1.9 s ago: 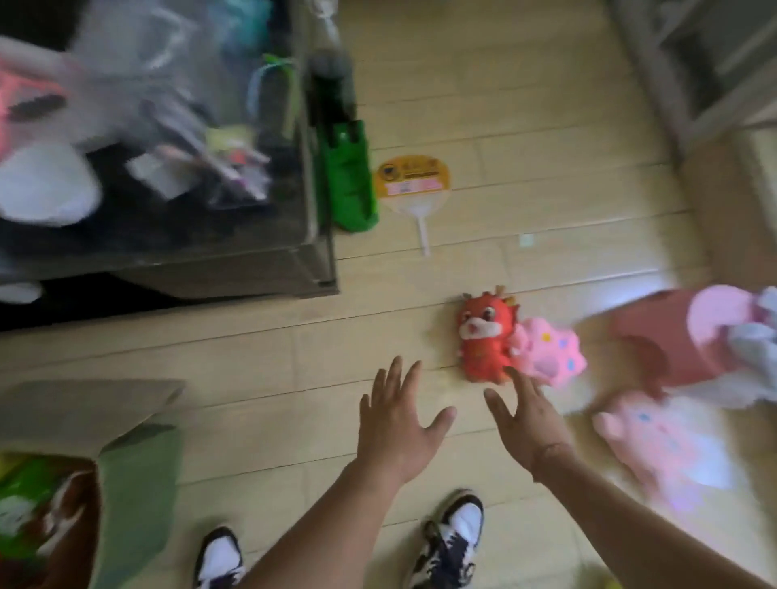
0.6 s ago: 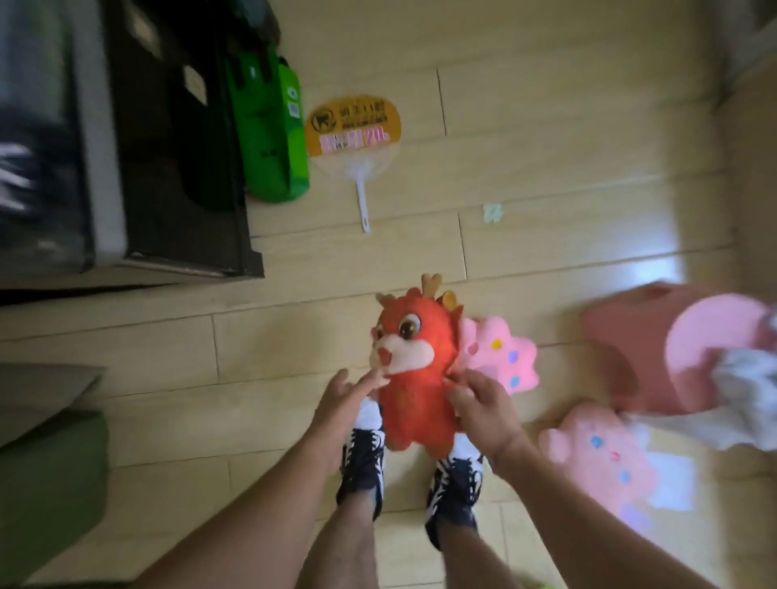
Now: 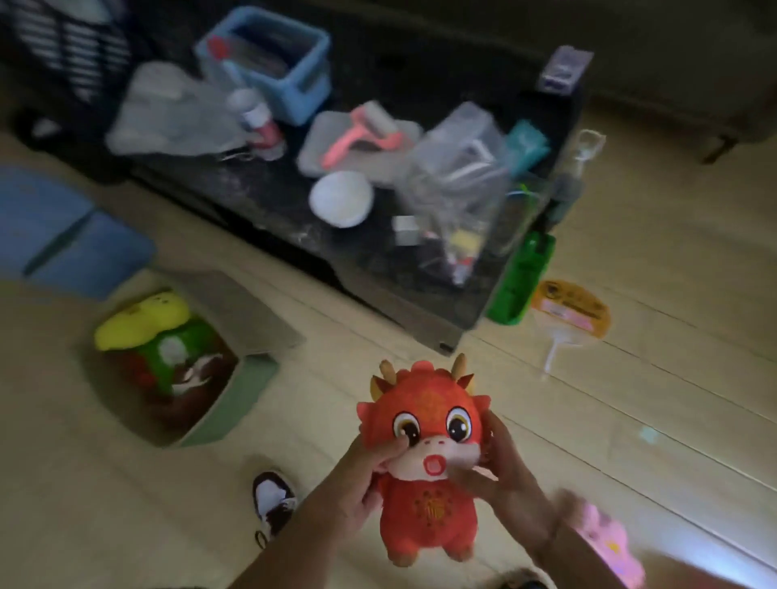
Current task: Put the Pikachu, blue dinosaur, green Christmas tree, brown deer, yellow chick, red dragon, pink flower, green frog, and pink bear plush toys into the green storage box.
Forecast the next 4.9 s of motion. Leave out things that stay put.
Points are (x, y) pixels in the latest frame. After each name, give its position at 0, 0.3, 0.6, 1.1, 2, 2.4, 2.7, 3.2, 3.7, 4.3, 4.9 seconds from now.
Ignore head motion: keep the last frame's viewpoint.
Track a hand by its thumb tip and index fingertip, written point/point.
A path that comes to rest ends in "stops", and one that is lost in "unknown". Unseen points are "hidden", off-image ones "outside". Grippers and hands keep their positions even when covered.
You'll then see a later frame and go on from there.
red dragon plush: (426, 461) (184, 425) (87, 385) (110, 333) (156, 357) stops
pink flower-shaped plush with colored dots: (607, 543) (607, 543) (607, 543) (607, 543) (607, 543) (607, 543) (607, 543) (607, 543) (607, 543) (591, 546) (518, 458)
left hand: (425, 476)/(427, 433) (160, 393)/(148, 391) (56, 359)/(33, 356) (75, 322)/(55, 295) (137, 393)/(147, 368) (155, 414)/(179, 362) outside/(320, 490) outside (622, 582)/(576, 552) (580, 528)/(567, 530) (510, 446)/(491, 425)
right hand: (443, 483)/(465, 411) (161, 435)/(210, 372) (53, 385)/(115, 338) (104, 357)/(139, 340) (154, 375)/(157, 350) (175, 412)/(217, 379) outside outside outside (603, 565)/(603, 571) (583, 515)/(584, 446)

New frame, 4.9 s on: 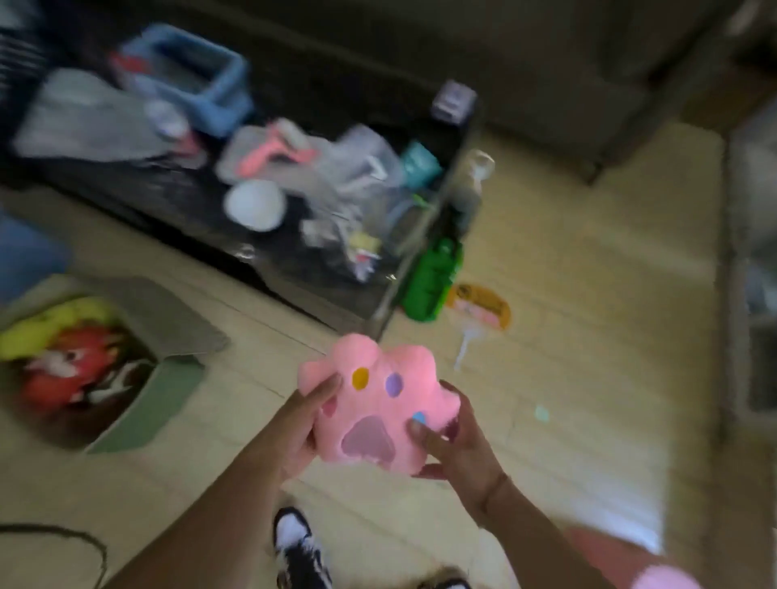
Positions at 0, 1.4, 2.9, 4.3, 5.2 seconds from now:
pink flower-shaped plush with colored dots: (376, 404) outside hidden hidden (115, 360)
green frog plush doll: outside outside outside outside (235, 560)
left hand: (355, 387)/(361, 383) outside outside outside (184, 530)/(239, 504)
right hand: (409, 434)/(426, 392) outside/(4, 381) outside outside outside/(291, 533)

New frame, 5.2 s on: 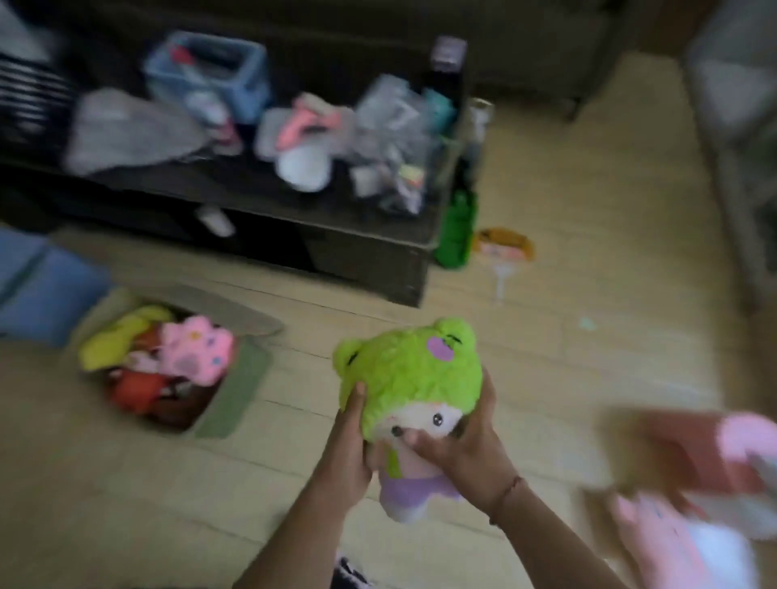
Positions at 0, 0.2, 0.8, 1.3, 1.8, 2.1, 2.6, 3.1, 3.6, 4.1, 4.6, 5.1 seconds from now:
green frog plush doll: (410, 410) (235, 387) (118, 378) (126, 388) (152, 396) stops
pink bear plush: (662, 540) (662, 540) (662, 540) (662, 540) (662, 540) (662, 540) (662, 540) (662, 540) (662, 540) (661, 532) (712, 518) (486, 359)
left hand: (373, 377)/(393, 378) (163, 352)/(201, 358) (54, 355)/(94, 386) (120, 404)/(130, 379) (143, 404)/(146, 377) (151, 368)/(167, 357) (439, 327)/(422, 268) (665, 411)/(612, 348) (726, 532)/(686, 469) (672, 560)/(645, 510) (729, 532)/(702, 496) (451, 290)/(445, 288)
right hand: (404, 445)/(461, 364) (207, 409)/(263, 333) (83, 384)/(127, 316) (111, 414)/(128, 404) (140, 420)/(145, 389) (171, 330)/(209, 311) (495, 382)/(550, 364) (685, 458)/(740, 468) (715, 538)/(737, 560) (666, 558)/(652, 566) (725, 565)/(711, 556) (518, 347)/(515, 334)

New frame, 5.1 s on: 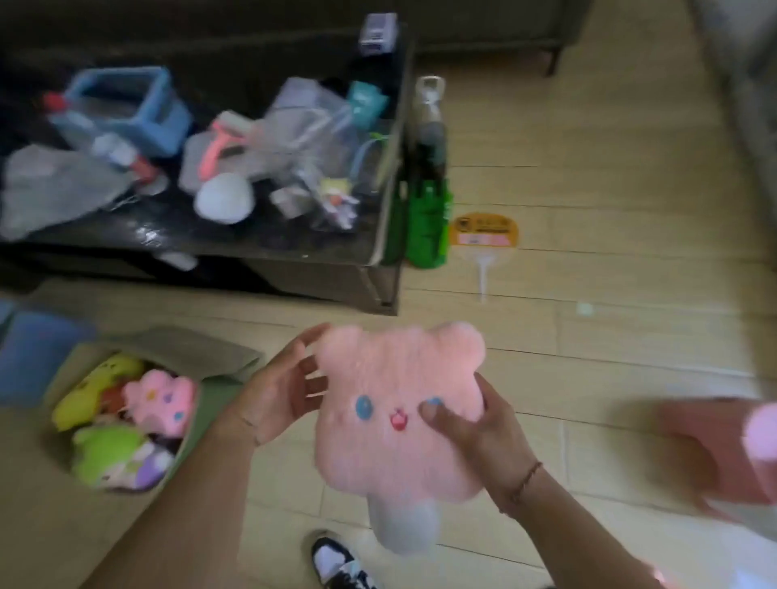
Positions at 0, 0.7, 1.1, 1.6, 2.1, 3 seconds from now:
green frog plush doll: (118, 457) (118, 457) (112, 454) (105, 450) (99, 449) (99, 449)
pink bear plush: (399, 419) outside outside (40, 373) (36, 377) hidden
left hand: (321, 357)/(345, 337) outside outside outside/(14, 412) outside/(6, 484) outside
right hand: (418, 415)/(429, 386) outside/(41, 413) (4, 414)/(43, 367) (53, 396)/(71, 361) (40, 395)/(65, 369) outside

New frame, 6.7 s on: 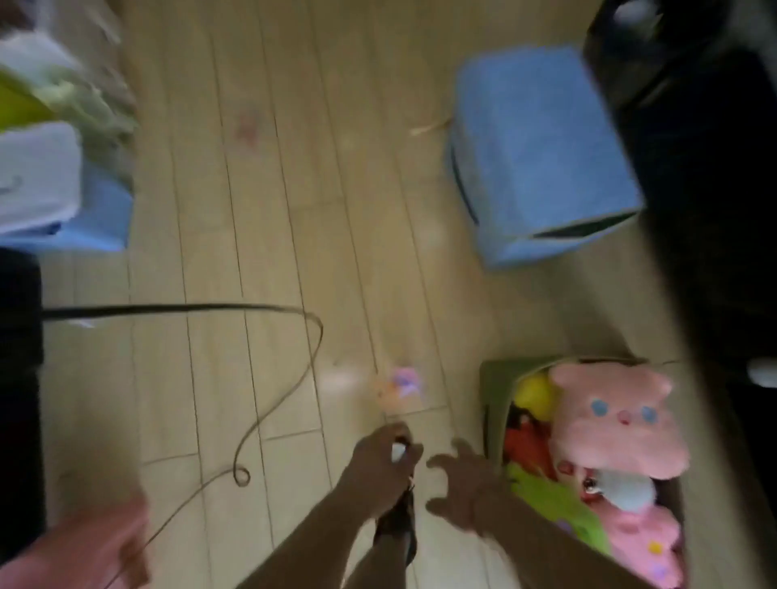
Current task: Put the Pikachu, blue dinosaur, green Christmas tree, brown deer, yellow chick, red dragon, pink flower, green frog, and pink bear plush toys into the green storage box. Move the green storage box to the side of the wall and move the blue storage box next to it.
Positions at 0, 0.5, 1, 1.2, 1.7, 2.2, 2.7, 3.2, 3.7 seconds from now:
pink bear plush: (619, 423) (619, 423) (619, 423) (619, 423) (620, 423) (569, 395) (565, 382) (559, 369) (559, 369)
small purple and orange toy: (399, 385) (386, 392) (541, 466) (555, 421) (598, 445) hidden hidden hidden hidden
green fabric storage box with lid: (577, 474) (577, 474) (577, 474) (577, 474) (567, 471) (646, 494) (555, 482) (573, 499) (575, 482)
left hand: (422, 445)/(413, 431) (372, 383)/(363, 383) (541, 481)/(530, 431) (565, 483)/(552, 440) (657, 461)/(669, 433) (639, 442)/(647, 410) (560, 361)/(550, 374) (502, 446)/(501, 449) (552, 432)/(559, 382)
right hand: (418, 479)/(429, 434) (398, 418)/(401, 391) (528, 522)/(528, 502) (576, 523)/(577, 511) (693, 564)/(666, 560) outside outside/(624, 588) (607, 581)/outside (569, 566)/outside

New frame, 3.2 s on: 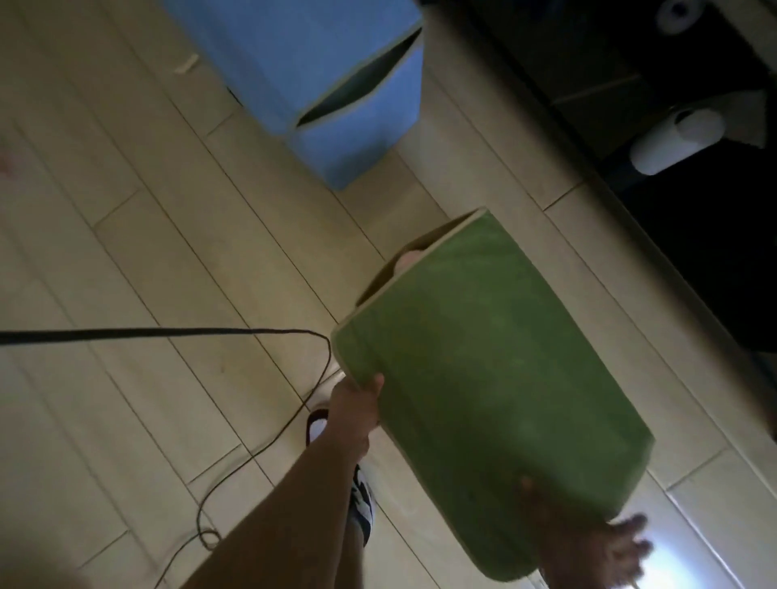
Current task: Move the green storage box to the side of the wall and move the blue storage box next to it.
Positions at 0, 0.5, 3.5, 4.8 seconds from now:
green fabric storage box with lid: (488, 391) (489, 371) hidden outside
left hand: (381, 375)/(384, 379) (410, 336)/(391, 274) unknown
right hand: (520, 471)/(617, 506) (498, 466)/(556, 477) unknown

